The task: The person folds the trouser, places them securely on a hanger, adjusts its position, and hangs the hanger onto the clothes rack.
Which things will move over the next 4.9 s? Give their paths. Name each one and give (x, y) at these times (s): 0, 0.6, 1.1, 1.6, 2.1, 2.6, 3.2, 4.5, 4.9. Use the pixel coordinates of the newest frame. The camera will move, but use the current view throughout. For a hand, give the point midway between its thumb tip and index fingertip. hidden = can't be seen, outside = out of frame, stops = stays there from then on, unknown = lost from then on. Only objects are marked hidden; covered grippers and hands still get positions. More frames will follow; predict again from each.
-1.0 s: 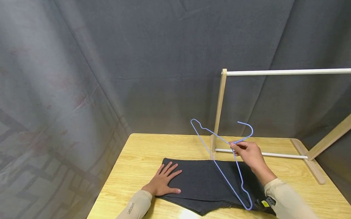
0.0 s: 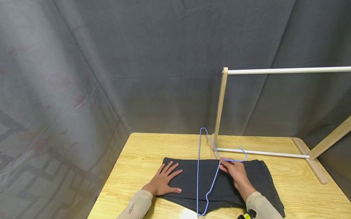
blue wire hanger: (219, 161) (218, 168) (218, 170) (205, 169) (201, 166) (202, 168) (202, 169) (201, 168) (196, 165)
right hand: (224, 161) (223, 168) (222, 170) (209, 169) (204, 167) (205, 170) (205, 170) (204, 168) (199, 165)

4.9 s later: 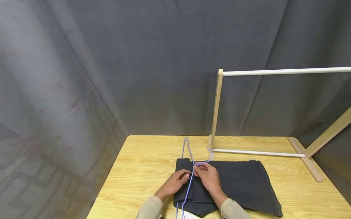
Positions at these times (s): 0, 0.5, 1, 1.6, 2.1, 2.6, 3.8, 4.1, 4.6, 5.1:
blue wire hanger: (194, 167) (185, 165) (177, 162) (177, 157) (174, 158) (169, 160) (171, 166) stops
dark gray trousers: (225, 187) (224, 187) (224, 187) (227, 187) (227, 188) (228, 188) (229, 186) (232, 184) stops
left hand: (193, 177) (191, 172) (182, 170) (181, 165) (179, 162) (174, 162) (175, 171) (174, 171) stops
right hand: (196, 167) (203, 166) (229, 167) (238, 169) (212, 170) (196, 171) (193, 161) (207, 169) (215, 180) (214, 180)

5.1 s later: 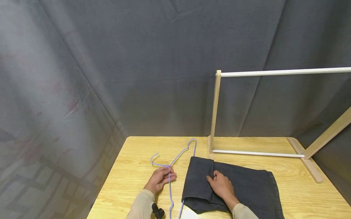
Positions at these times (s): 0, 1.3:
right hand: (213, 181) (189, 158)

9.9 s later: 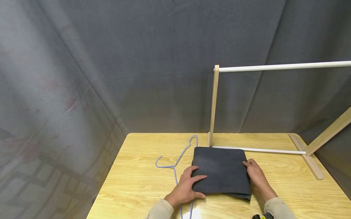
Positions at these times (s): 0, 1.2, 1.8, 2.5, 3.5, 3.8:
left hand: (210, 188) (214, 178) (214, 180) (213, 176) (209, 167) (211, 168)
right hand: (248, 165) (216, 173) (214, 175) (222, 173) stops

